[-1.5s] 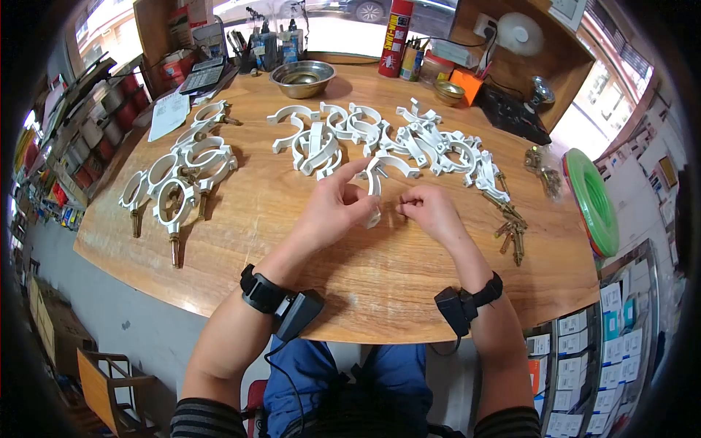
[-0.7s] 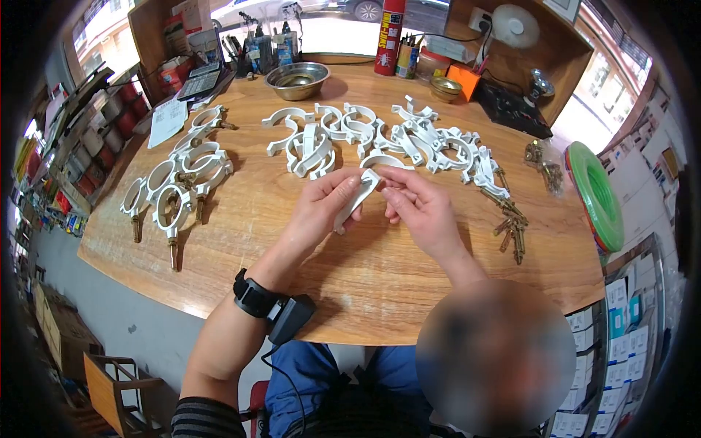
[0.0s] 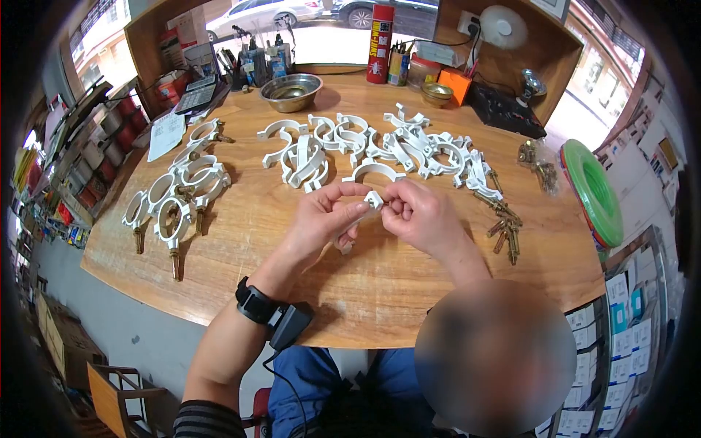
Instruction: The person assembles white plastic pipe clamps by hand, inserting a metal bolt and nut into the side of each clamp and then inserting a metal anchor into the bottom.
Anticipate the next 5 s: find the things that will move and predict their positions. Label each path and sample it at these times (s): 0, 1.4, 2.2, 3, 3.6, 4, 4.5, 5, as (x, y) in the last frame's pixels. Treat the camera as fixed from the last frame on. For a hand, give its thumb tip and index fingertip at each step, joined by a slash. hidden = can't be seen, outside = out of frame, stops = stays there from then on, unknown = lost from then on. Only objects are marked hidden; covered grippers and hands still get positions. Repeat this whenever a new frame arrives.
left hand: (364, 204)/(368, 194) (327, 180)/(329, 156) (367, 232)/(368, 181) (369, 229)/(363, 182) (372, 231)/(365, 190) stops
right hand: (388, 209)/(389, 200) (388, 196)/(390, 186) (371, 206)/(376, 212) (375, 202)/(377, 203) (375, 197)/(374, 205) (375, 198)/(370, 203) (380, 192)/(372, 197) (379, 195)/(375, 197)

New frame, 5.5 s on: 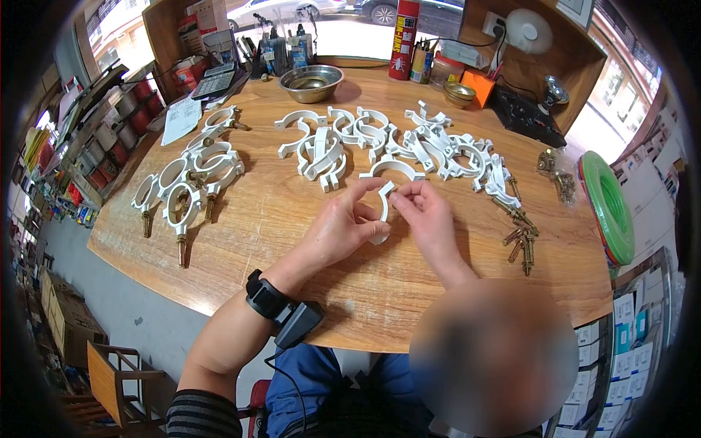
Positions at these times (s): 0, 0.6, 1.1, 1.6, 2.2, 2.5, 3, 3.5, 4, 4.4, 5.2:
right hand: (400, 190)/(394, 195) (403, 187)/(394, 194) (399, 191)/(392, 194) (397, 194)/(388, 198) (396, 194)/(389, 199) (393, 196)/(389, 200) (396, 192)/(390, 199) (401, 189)/(388, 199) (396, 192)/(389, 201) (413, 181)/(391, 196) (400, 190)/(389, 202)

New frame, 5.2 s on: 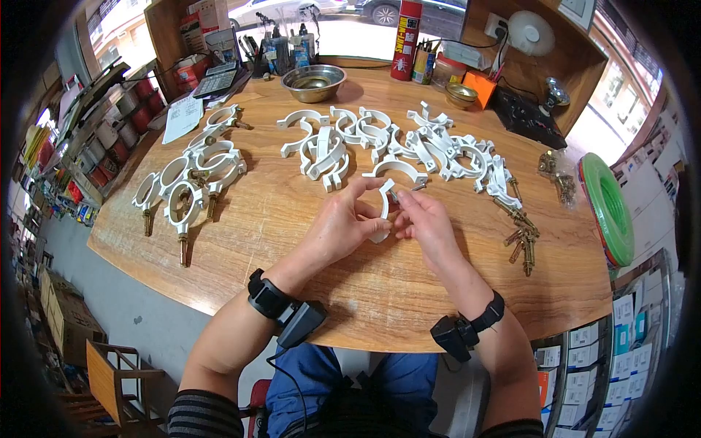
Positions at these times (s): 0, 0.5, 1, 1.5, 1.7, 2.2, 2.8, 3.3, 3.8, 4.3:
white plastic half clamp with anchor socket: (384, 207) (385, 206) (385, 207) (384, 207) (384, 207) (384, 207) (378, 199) (360, 204) (364, 223) (360, 223)
small silver bolt: (395, 194) (395, 194) (395, 194) (394, 194) (393, 192) (390, 186) (385, 179) (390, 185) (396, 191) (401, 199)
left hand: (387, 224)/(380, 186) (387, 224)/(380, 186) (388, 223)/(380, 185) (387, 224)/(379, 185) (387, 224)/(380, 186) (388, 225)/(380, 185) (382, 210)/(372, 175) (363, 188)/(370, 160) (376, 198)/(392, 192) (372, 195)/(389, 192)
right hand: (403, 190)/(392, 202) (402, 190)/(393, 209) (405, 186)/(394, 203) (397, 196)/(396, 201) (400, 193)/(395, 200) (397, 198)/(396, 199) (433, 203)/(438, 196) (425, 200)/(431, 192) (402, 198)/(399, 173) (397, 211)/(395, 184)

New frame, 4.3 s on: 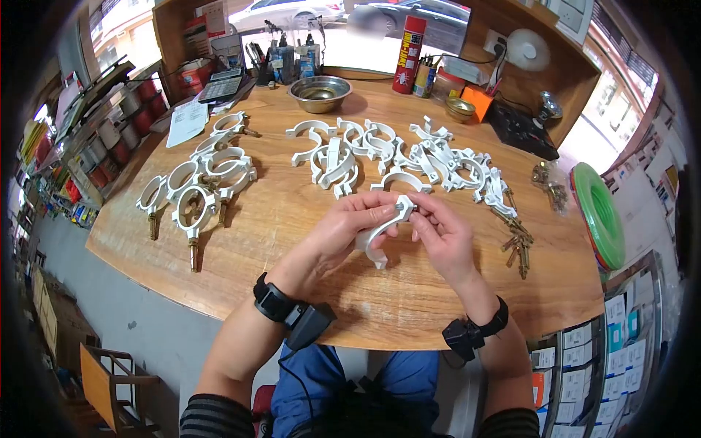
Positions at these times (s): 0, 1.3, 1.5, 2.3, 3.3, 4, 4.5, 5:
white plastic half clamp with anchor socket: (378, 230) (343, 214) (343, 210) (313, 195) (314, 194) (314, 194) (314, 193) (325, 192)
white plastic half clamp: (402, 177) (402, 177) (402, 177) (402, 177) (451, 135) hidden hidden hidden
left hand: (392, 204)/(404, 202) (345, 166)/(369, 181) (338, 163)/(366, 177) (296, 153)/(324, 160) (293, 153)/(321, 159) (292, 153)/(320, 161) (293, 154)/(322, 161) (312, 156)/(341, 165)
right hand: (411, 219)/(410, 195) (476, 181)/(475, 183) (534, 168)/(519, 183) (443, 154)/(442, 170) (458, 157)/(453, 152) (418, 171)/(416, 165) (400, 161)/(405, 158) (393, 163)/(404, 162)

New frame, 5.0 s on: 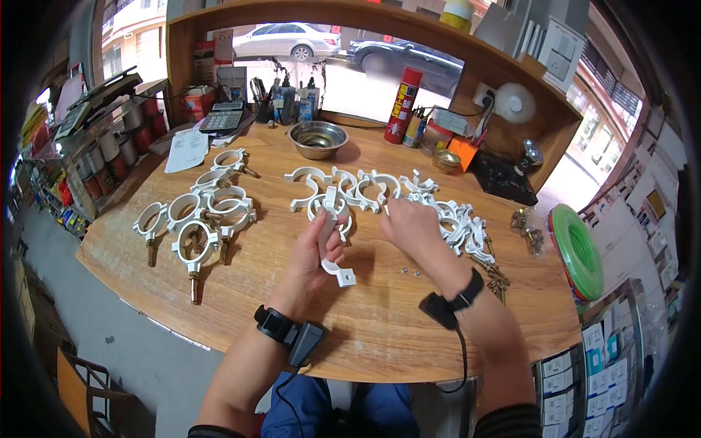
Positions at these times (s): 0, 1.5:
white plastic half clamp with anchor socket: (328, 243) (361, 290)
white plastic half clamp: (387, 209) (402, 275)
left hand: (318, 210)/(342, 220) (375, 260)/(384, 251)
right hand: (386, 217)/(396, 217) (396, 297)/(396, 290)

